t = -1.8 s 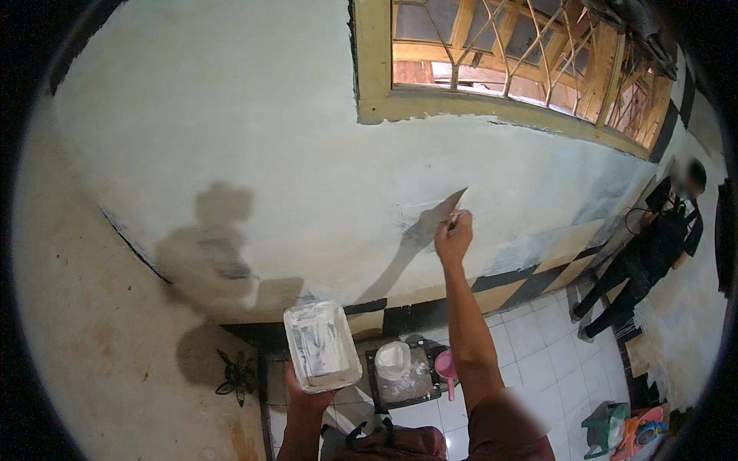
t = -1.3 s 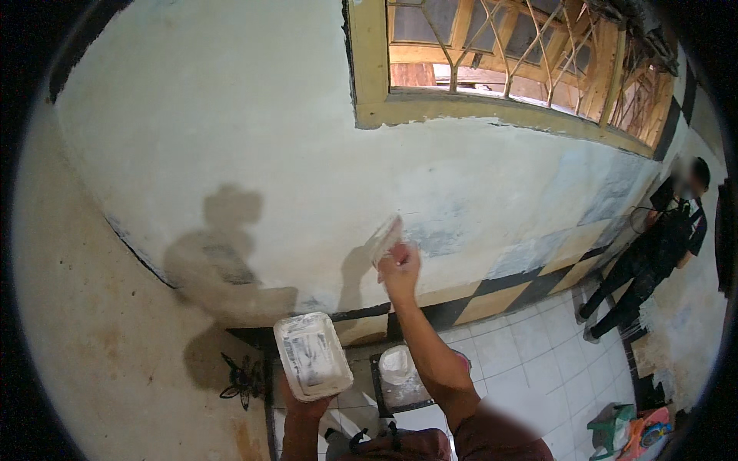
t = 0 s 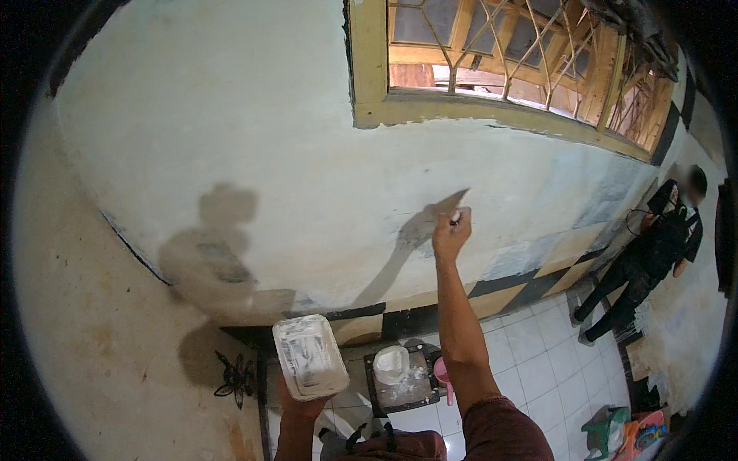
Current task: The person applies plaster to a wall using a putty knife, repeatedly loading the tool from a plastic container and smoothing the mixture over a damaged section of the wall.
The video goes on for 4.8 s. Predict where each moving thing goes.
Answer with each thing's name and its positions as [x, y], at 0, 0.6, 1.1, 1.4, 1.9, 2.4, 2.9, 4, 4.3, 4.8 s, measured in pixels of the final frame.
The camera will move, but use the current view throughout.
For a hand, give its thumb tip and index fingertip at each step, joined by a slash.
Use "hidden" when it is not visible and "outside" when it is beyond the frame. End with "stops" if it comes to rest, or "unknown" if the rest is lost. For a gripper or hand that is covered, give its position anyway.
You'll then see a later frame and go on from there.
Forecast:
white rectangular plastic plaster container: [310, 357] [310, 358] [306, 359] [307, 360] [311, 358] [320, 356] [307, 353] [297, 344] [299, 343] [317, 343]
red plastic putty knife: [460, 209] [427, 229] [398, 236] [420, 244] [425, 259] [468, 226] [416, 265] [427, 250] [434, 227] [443, 222]
left hand: [307, 374]/[312, 350] [293, 369]/[311, 350] [284, 367]/[301, 346] [283, 365]/[301, 347] [302, 368]/[311, 345] [297, 362]/[316, 348] [281, 358]/[301, 344] [272, 344]/[296, 333] [274, 346]/[298, 334] [299, 350]/[317, 334]
right hand: [447, 214]/[450, 216] [417, 247]/[420, 244] [389, 256]/[389, 253] [405, 259]/[409, 257] [423, 277]/[425, 274] [460, 235]/[468, 227] [413, 276]/[419, 267] [438, 240]/[439, 242] [452, 231]/[450, 235] [448, 215]/[447, 217]

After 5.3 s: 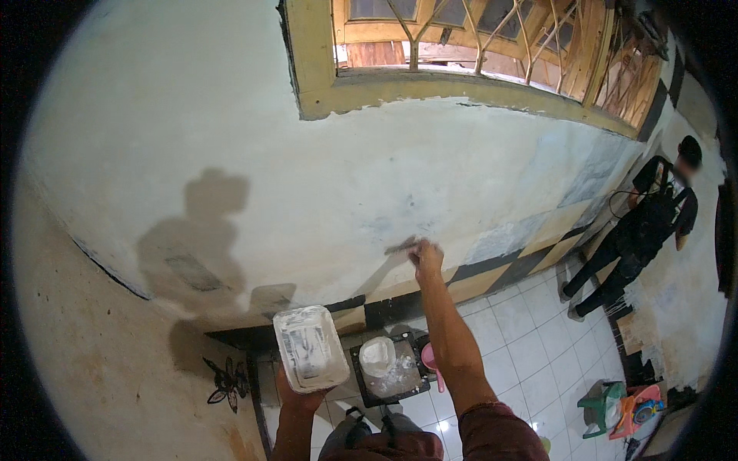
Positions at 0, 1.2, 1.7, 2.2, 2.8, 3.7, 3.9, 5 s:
white rectangular plastic plaster container: [310, 348] [314, 362] [323, 361] [323, 362] [308, 374] [323, 368] stops
red plastic putty knife: [415, 249] [408, 214] [424, 244] [421, 277] [384, 227] [400, 252] [411, 262] [387, 181]
left hand: [312, 375]/[305, 341] [292, 375]/[311, 351] [297, 372]/[316, 350] [317, 384]/[316, 352] [289, 391]/[301, 364] [294, 382]/[315, 357] [313, 393]/[313, 357] [306, 387]/[319, 364]
right hand: [418, 237]/[417, 241] [422, 206]/[422, 209] [412, 254]/[416, 254] [412, 281]/[418, 281] [370, 243]/[373, 241] [396, 278]/[389, 266] [413, 275]/[411, 265] [377, 219]/[375, 215]

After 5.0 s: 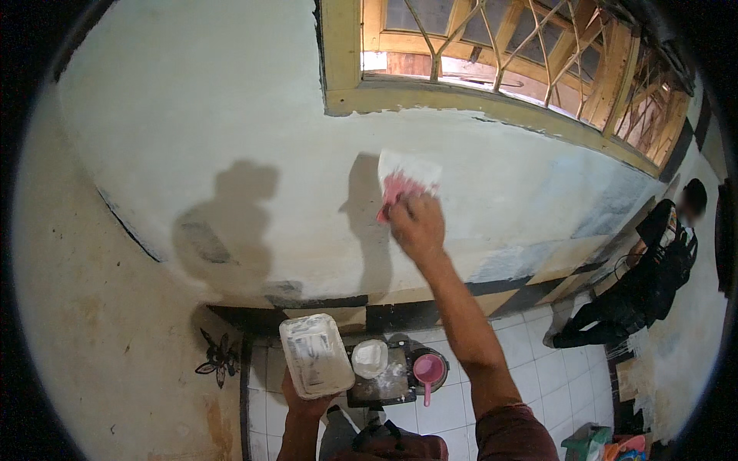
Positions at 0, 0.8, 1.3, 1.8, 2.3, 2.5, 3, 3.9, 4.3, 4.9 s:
white rectangular plastic plaster container: [316, 355] [314, 354] [316, 349] [311, 346] [315, 351] [303, 355] [318, 352] [312, 351] [320, 348] [335, 336]
red plastic putty knife: [407, 182] [380, 205] [413, 221] [419, 275] [476, 239] [394, 248] [431, 291] [395, 247] [414, 252] [409, 276]
left hand: [293, 365]/[312, 346] [285, 361]/[306, 345] [289, 357]/[310, 343] [285, 352]/[305, 336] [286, 357]/[306, 341] [280, 362]/[301, 344] [296, 356]/[318, 342] [285, 359]/[306, 343] [291, 356]/[317, 340] [305, 339]/[328, 324]
right hand: [392, 217]/[391, 213] [365, 244]/[364, 227] [403, 247]/[401, 242] [414, 288]/[414, 274] [461, 247]/[465, 245] [383, 262]/[390, 250] [434, 285]/[435, 288] [400, 238]/[398, 241] [421, 260]/[422, 250] [419, 291]/[421, 281]

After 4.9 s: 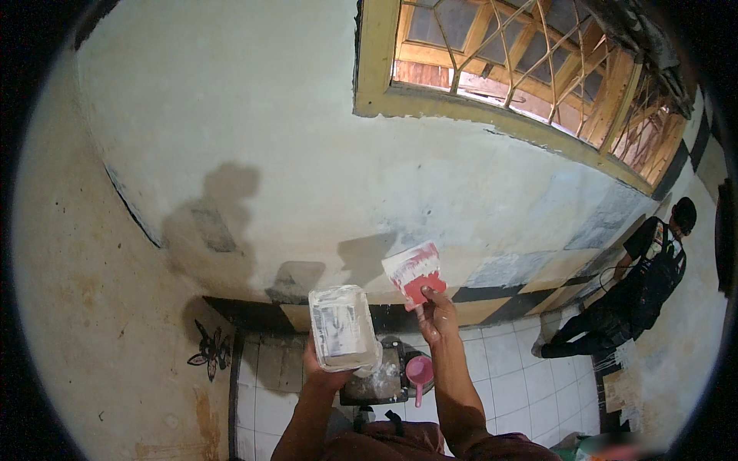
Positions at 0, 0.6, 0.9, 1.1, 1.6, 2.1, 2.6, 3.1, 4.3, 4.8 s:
white rectangular plastic plaster container: [343, 327] [319, 333] [320, 335] [320, 337] [312, 336] [291, 328] stops
red plastic putty knife: [416, 273] [405, 251] [418, 234] [427, 263] [396, 272] [407, 243] [399, 245] [409, 261] [379, 249] [409, 267]
left hand: [313, 329]/[337, 315] [317, 355]/[317, 326] [292, 341]/[314, 326] [296, 344]/[318, 329] [284, 341]/[309, 327] [264, 329]/[290, 318] [276, 337]/[289, 319] [294, 355]/[289, 322] [296, 356]/[295, 328] [280, 344]/[291, 325]
right hand: [425, 288]/[427, 278] [411, 242]/[407, 242] [421, 230]/[418, 228] [429, 269]/[425, 267] [396, 274]/[392, 272] [411, 247]/[407, 246] [379, 257]/[390, 244] [397, 277]/[411, 260] [372, 255]/[382, 248] [398, 273]/[403, 277]

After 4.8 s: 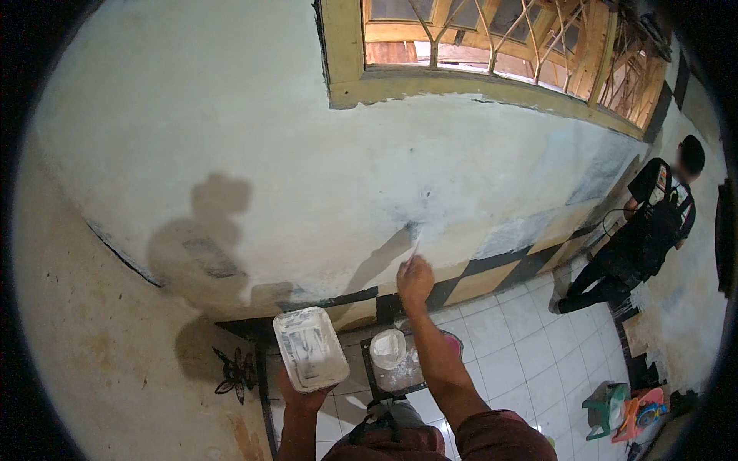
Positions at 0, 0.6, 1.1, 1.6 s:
white rectangular plastic plaster container: [310, 349] [317, 346] [314, 347] [326, 339]
red plastic putty knife: [414, 254] [381, 284] [478, 229] [380, 297]
left hand: [303, 364]/[309, 341] [321, 367]/[316, 338] [307, 359]/[314, 338] [318, 350]/[328, 328]
right hand: [405, 262]/[411, 265] [376, 289]/[379, 282] [470, 236]/[473, 238] [378, 307]/[384, 309]

